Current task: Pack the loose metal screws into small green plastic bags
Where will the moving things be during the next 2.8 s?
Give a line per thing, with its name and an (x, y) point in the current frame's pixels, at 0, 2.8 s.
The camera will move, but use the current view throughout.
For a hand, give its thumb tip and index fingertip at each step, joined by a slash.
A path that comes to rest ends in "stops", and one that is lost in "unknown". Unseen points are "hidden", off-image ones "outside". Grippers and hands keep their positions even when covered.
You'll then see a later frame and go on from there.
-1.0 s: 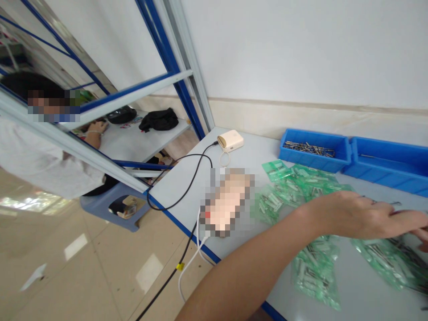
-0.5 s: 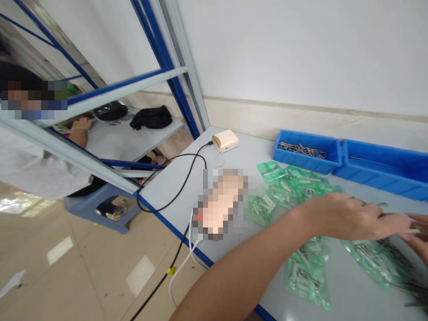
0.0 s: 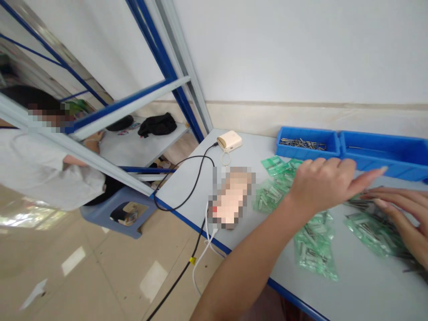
left hand: (388, 174)/(344, 178) (220, 222)/(226, 200)

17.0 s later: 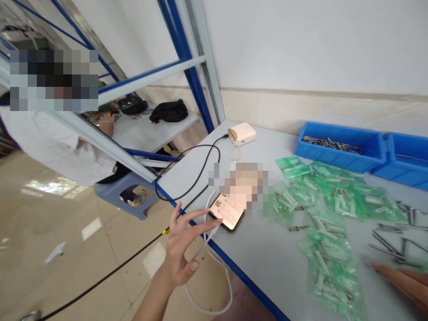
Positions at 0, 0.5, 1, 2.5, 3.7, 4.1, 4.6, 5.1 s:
metal screw with brass tip: hidden hidden outside outside outside (365, 169) hidden hidden
left hand: (199, 269)/(218, 224) (278, 216)/(273, 184) outside outside/(420, 266) outside/(414, 257) (317, 178)/(306, 185) (231, 233)/(232, 209) (231, 215)/(239, 191)

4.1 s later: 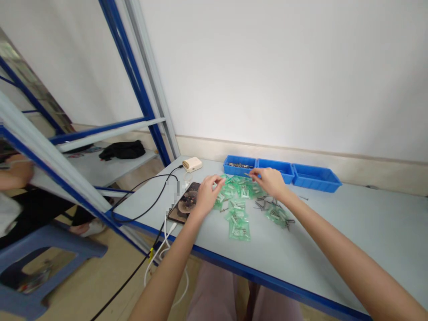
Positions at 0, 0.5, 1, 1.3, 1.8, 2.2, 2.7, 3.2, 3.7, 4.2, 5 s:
metal screw with brass tip: (224, 210) (224, 210) (224, 210) (223, 220) (221, 221) (224, 221) (227, 202) (229, 204) (262, 186) stops
left hand: (225, 180)/(224, 185) (184, 217)/(185, 207) (185, 211)/(190, 198) (186, 209)/(191, 196) (178, 201)/(182, 191) (189, 203)/(192, 192) (185, 203)/(191, 193) (201, 201)/(204, 186) (261, 184)/(262, 185) (262, 185)/(264, 187) (265, 185)/(260, 194)
right hand: (252, 175)/(251, 176) (228, 212)/(228, 207) (229, 218)/(229, 220) (228, 221)/(227, 220) (229, 224)/(223, 219) (230, 221)/(230, 224) (236, 206)/(234, 206) (237, 204)/(235, 207) (265, 183)/(266, 181) (267, 192)/(265, 193) (270, 189)/(267, 187)

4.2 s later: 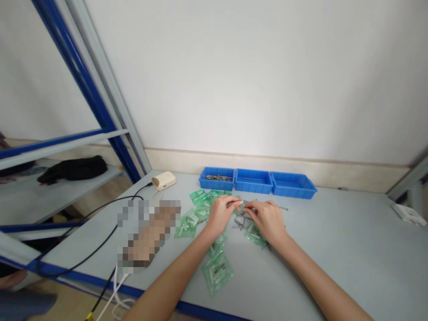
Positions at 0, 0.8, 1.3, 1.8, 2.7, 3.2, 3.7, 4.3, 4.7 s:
metal screw with brass tip: (242, 206) (242, 203) (242, 205) (242, 205) (239, 206) (242, 209) (240, 210) (212, 180) hidden
left hand: (240, 202)/(242, 204) (243, 202)/(239, 213) (242, 202)/(237, 211) (243, 205)/(241, 207) (243, 205)/(240, 208) (243, 204)/(236, 214) (245, 208)/(240, 217) (212, 215)/(204, 214) (207, 229)/(203, 224)
right hand: (246, 210)/(245, 211) (249, 206)/(246, 204) (246, 209)/(245, 205) (249, 206)/(246, 205) (248, 210)/(244, 207) (250, 211)/(246, 212) (249, 212)/(247, 208) (221, 177)/(223, 179) (240, 185)/(239, 184)

